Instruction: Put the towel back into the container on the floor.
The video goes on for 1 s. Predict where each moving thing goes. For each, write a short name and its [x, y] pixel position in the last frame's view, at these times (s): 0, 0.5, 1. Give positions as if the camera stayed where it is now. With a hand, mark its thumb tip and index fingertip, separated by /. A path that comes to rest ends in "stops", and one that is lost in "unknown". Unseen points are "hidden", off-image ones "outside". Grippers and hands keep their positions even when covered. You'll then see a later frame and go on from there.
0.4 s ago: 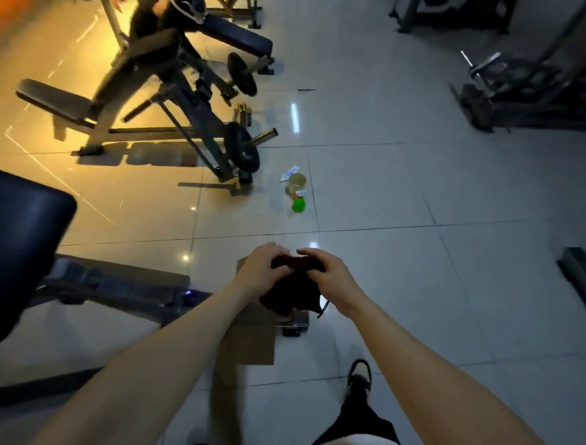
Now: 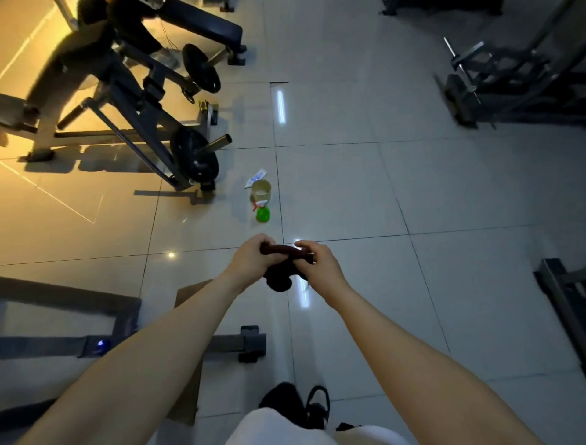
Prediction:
dark brown towel: [284, 266] [277, 178] [265, 169]
left hand: [286, 256]/[274, 254] [276, 165]/[264, 170] [262, 167]/[260, 162]
right hand: [298, 261]/[293, 249] [286, 168]/[285, 169] [271, 164]/[271, 160]

